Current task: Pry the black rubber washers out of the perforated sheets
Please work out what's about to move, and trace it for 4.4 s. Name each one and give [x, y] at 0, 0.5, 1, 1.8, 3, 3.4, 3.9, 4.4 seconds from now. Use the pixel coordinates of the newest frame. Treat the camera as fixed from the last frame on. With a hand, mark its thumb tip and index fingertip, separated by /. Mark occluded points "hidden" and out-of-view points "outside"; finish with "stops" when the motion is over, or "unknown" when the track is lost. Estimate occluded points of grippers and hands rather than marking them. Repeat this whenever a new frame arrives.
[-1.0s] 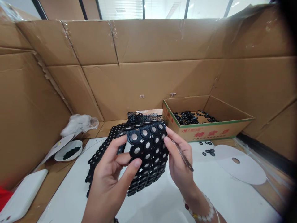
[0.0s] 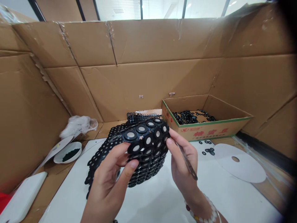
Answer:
black perforated rubber washer sheet: [148, 149] [152, 148] [155, 150] [148, 147] [165, 182] [170, 181] [174, 188] [175, 205]
metal tweezers: [187, 161] [196, 178] [196, 177] [193, 164] [217, 186] [224, 186] [243, 187] [240, 211]
left hand: [134, 158]/[130, 145] [136, 150]/[132, 135] [140, 150]/[132, 129] [141, 145]/[139, 129] [157, 164]/[154, 141] [159, 162]/[157, 138] [169, 181]/[164, 153] [167, 186]/[158, 154]
right hand: [166, 140]/[164, 126] [175, 149]/[175, 134] [174, 150]/[177, 134] [171, 142]/[162, 138] [185, 154]/[181, 166] [190, 155]/[189, 170] [201, 149]/[189, 160] [199, 176]/[194, 184]

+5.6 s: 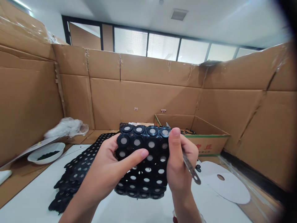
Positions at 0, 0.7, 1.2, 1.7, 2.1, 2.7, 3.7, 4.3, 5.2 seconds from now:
black perforated rubber washer sheet: [143, 160] [151, 157] [139, 145] [138, 142] [138, 147] [140, 143] [145, 143] [144, 147] [151, 149]
metal tweezers: [189, 166] [194, 152] [173, 147] [173, 148] [178, 146] [181, 150] [200, 157] hidden hidden
left hand: [150, 156]/[144, 139] [149, 149]/[152, 134] [137, 134]/[137, 120] [136, 137]/[137, 127] [135, 142]/[136, 130] [137, 139]/[132, 119] [137, 151]/[133, 127] [132, 165]/[135, 148] [111, 138]/[130, 126]
right hand: [173, 127]/[176, 155] [173, 123]/[178, 146] [151, 131]/[147, 130] [152, 131]/[149, 122] [155, 131]/[153, 125] [157, 131]/[156, 129] [168, 126]/[159, 129] [167, 124]/[158, 125] [176, 123]/[169, 131]

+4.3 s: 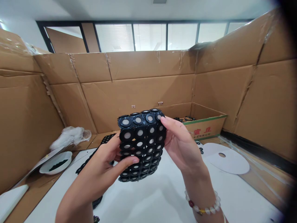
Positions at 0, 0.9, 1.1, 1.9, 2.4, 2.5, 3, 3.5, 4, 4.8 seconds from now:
black perforated rubber washer sheet: [142, 141] [146, 142] [147, 149] [134, 146] [135, 143] [136, 143] [144, 138] [138, 136] [138, 139] [137, 138]
left hand: [133, 159]/[134, 143] [107, 139]/[125, 125] [120, 138]/[130, 123] [111, 133]/[115, 118] [110, 125]/[117, 131] [110, 126]/[116, 131] [140, 135]/[140, 125] [134, 134]/[134, 122] [134, 131]/[135, 123] [130, 129]/[132, 128]
right hand: [159, 117]/[150, 119] [167, 114]/[162, 123] [165, 112]/[156, 122] [149, 121]/[145, 127] [150, 121]/[148, 126] [150, 121]/[149, 125] [152, 112]/[149, 119] [149, 119]/[144, 118] [149, 119]/[145, 119] [149, 119]/[144, 121]

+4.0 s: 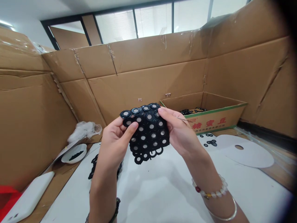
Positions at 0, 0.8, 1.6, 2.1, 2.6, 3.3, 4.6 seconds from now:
black perforated rubber washer sheet: [147, 130] [146, 129] [145, 127] [143, 130] [140, 132] [143, 139] [144, 143]
metal tweezers: [183, 120] [185, 120] [186, 120] [179, 123] [172, 126] [169, 128] [178, 131]
left hand: [142, 122]/[142, 114] [138, 119]/[140, 119] [147, 125]/[144, 115] [144, 124]/[142, 121] [139, 124]/[138, 121] [145, 124]/[142, 122] [147, 130]/[144, 129]
right hand: [157, 108]/[153, 109] [157, 108]/[153, 110] [159, 107]/[153, 110] [159, 106]/[148, 116] [148, 120]/[142, 117] [148, 117]/[149, 128] [146, 131]/[149, 132]

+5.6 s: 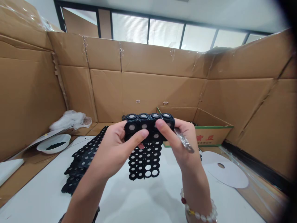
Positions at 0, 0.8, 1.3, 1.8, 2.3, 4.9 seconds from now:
black perforated rubber washer sheet: [147, 142] [141, 145] [139, 147] [139, 147] [138, 148] [151, 142]
left hand: [152, 134]/[148, 135] [144, 128]/[142, 137] [141, 128]/[141, 137] [143, 128]/[146, 138] [139, 125]/[146, 133] [124, 134]/[133, 144]
right hand: [155, 120]/[159, 136] [151, 128]/[149, 132] [152, 128]/[152, 133] [164, 121]/[151, 135] [163, 120]/[150, 137] [142, 122]/[132, 126]

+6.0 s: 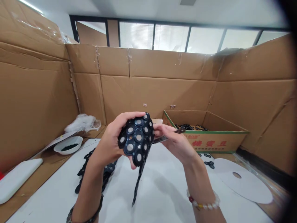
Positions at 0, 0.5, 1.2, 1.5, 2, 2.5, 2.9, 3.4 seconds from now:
black perforated rubber washer sheet: [138, 139] [156, 149] [149, 156] [148, 160] [145, 155] [164, 154] [163, 151] [136, 140]
metal tweezers: [167, 136] [179, 138] [203, 140] [188, 146] [186, 132] [186, 129] [185, 131] [185, 153]
left hand: [147, 163]/[145, 116] [131, 114]/[157, 120] [148, 119]/[151, 116] [155, 127]/[151, 126] [143, 120]/[144, 117] [164, 140]/[166, 128] [177, 138]/[172, 126] [150, 126]/[144, 117]
right hand: [156, 125]/[144, 132] [165, 121]/[166, 132] [217, 124]/[180, 126] [183, 139]/[176, 132] [177, 125]/[170, 118] [172, 117]/[175, 131] [176, 114]/[170, 125] [173, 146]/[178, 143]

